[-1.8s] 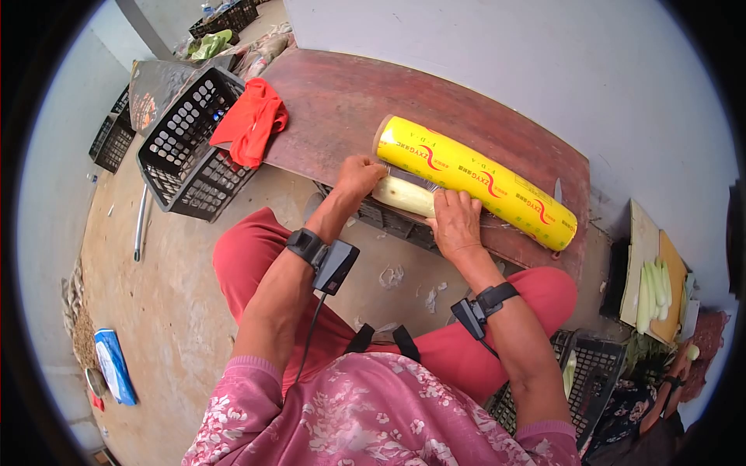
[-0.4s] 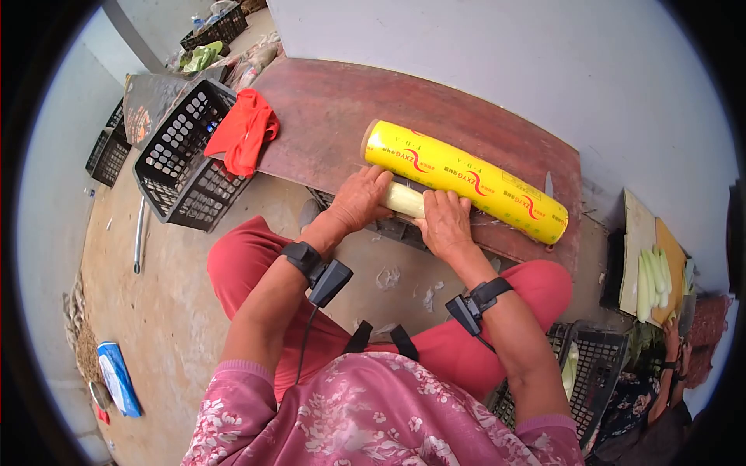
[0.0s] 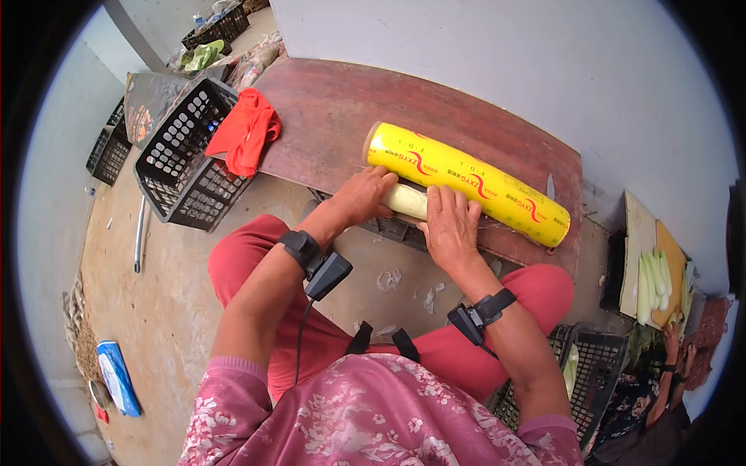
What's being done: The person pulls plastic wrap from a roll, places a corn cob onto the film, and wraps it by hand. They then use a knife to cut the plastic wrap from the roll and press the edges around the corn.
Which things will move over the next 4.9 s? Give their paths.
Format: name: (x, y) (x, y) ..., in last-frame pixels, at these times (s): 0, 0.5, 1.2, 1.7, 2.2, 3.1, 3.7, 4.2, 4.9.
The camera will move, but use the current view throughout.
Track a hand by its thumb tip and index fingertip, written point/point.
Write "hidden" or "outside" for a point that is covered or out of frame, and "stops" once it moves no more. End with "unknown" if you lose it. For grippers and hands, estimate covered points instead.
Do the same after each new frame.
left hand: (386, 213)/(391, 187) (383, 211)/(388, 185) (345, 191)/(342, 172) (393, 215)/(401, 182) (392, 213)/(398, 188) (390, 213)/(400, 186) (386, 211)/(396, 179) (368, 201)/(366, 179) (393, 209)/(405, 181)
right hand: (423, 224)/(430, 189) (411, 218)/(415, 186) (415, 220)/(419, 192) (416, 219)/(419, 193) (414, 220)/(423, 187) (428, 222)/(433, 193) (425, 221)/(426, 197) stops

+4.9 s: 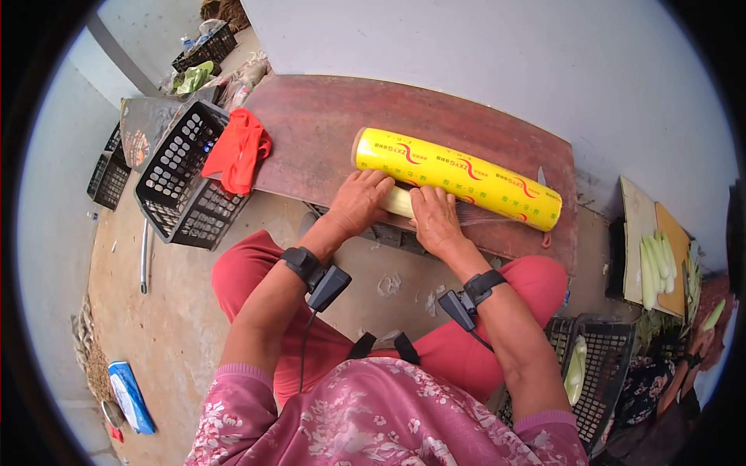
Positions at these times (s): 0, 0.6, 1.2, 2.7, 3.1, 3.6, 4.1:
left hand: (382, 214)/(391, 185) (381, 212)/(390, 192) (380, 211)/(388, 192) (378, 212)/(384, 178) (385, 210)/(381, 177) (356, 200)/(352, 175) (405, 218)/(410, 183)

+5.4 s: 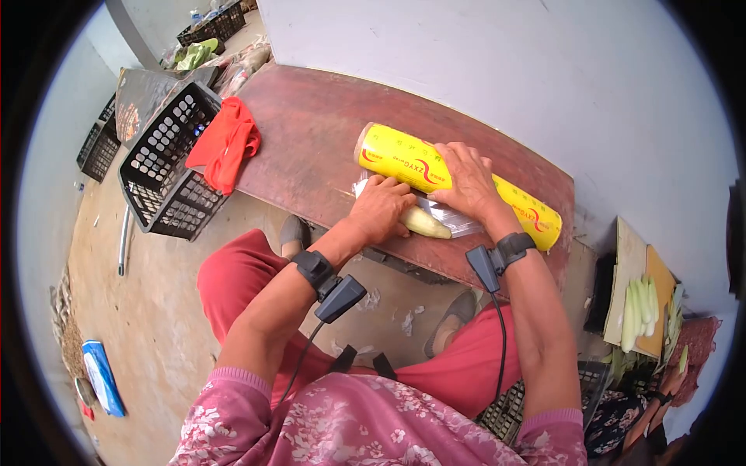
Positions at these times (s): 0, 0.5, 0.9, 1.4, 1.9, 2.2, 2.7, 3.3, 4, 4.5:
left hand: (402, 235)/(412, 207) (397, 237)/(411, 209) (401, 238)/(409, 204) (403, 235)/(412, 204) (403, 232)/(409, 205) (394, 228)/(408, 195) (383, 219)/(388, 185) (402, 213)/(405, 188) (414, 226)/(419, 195) (409, 227)/(418, 193)
right hand: (434, 197)/(437, 146) (432, 196)/(437, 150) (435, 198)/(438, 146) (447, 187)/(446, 152) (420, 230)/(426, 212) (421, 235)/(427, 214) (425, 225)/(424, 206) (427, 221)/(422, 203) (536, 226)/(540, 228) (533, 256)/(536, 268)

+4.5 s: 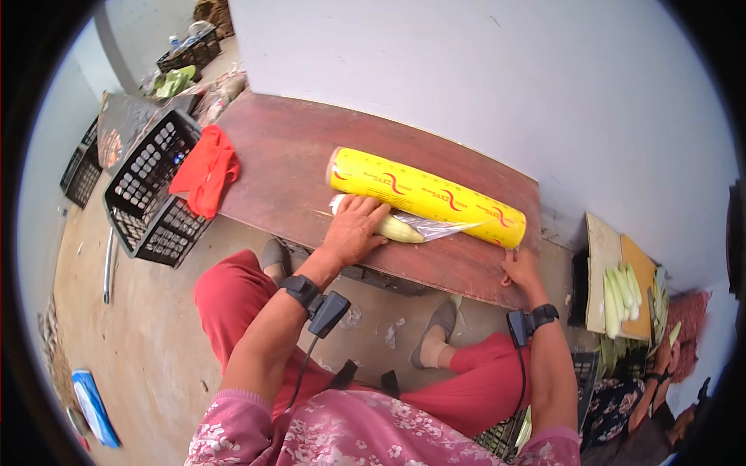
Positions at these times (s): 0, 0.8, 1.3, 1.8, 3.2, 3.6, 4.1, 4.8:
knife with reddish handle: (512, 253) (382, 190) (386, 194) (380, 195) (395, 200) (414, 207) (432, 214) (467, 233)
right hand: (504, 258)/(508, 269) (401, 211)/(402, 209) (402, 197)/(396, 187) (404, 205)/(392, 197) (414, 213)/(407, 206) (430, 220)/(427, 216) (448, 227)/(441, 223) (485, 247)/(479, 242)

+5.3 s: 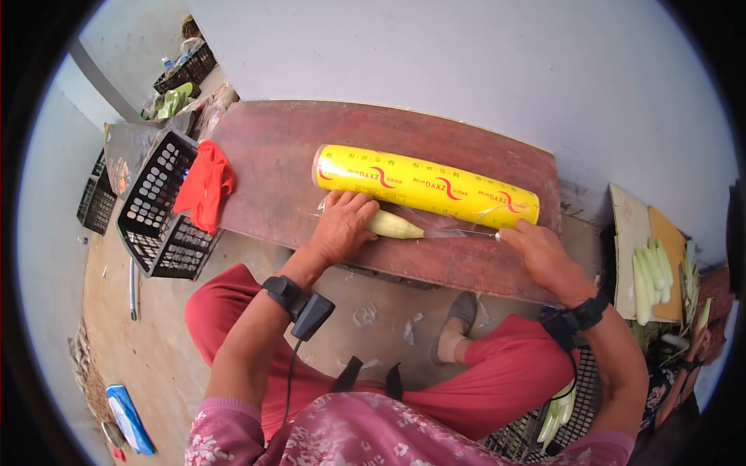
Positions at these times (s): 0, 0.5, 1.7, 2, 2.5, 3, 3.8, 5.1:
husked corn cob: (374, 220) (366, 229) (358, 238) (361, 238) (350, 250) (334, 267) (312, 279) (310, 276)
knife with reddish handle: (493, 235) (510, 245) (507, 258) stops
left hand: (370, 234)/(376, 210) (355, 244)/(367, 216) (366, 260)/(364, 229) (355, 259)/(358, 229) (337, 263)/(338, 235) (305, 267)/(308, 244) (286, 287)/(276, 243) (305, 308)/(297, 275)
right hand: (514, 246)/(507, 239) (531, 257)/(522, 247) (372, 264)/(372, 234) (378, 257)/(374, 232) (374, 273)/(376, 252) (362, 288)/(352, 272) (335, 290)/(330, 282) (342, 285)/(319, 251)

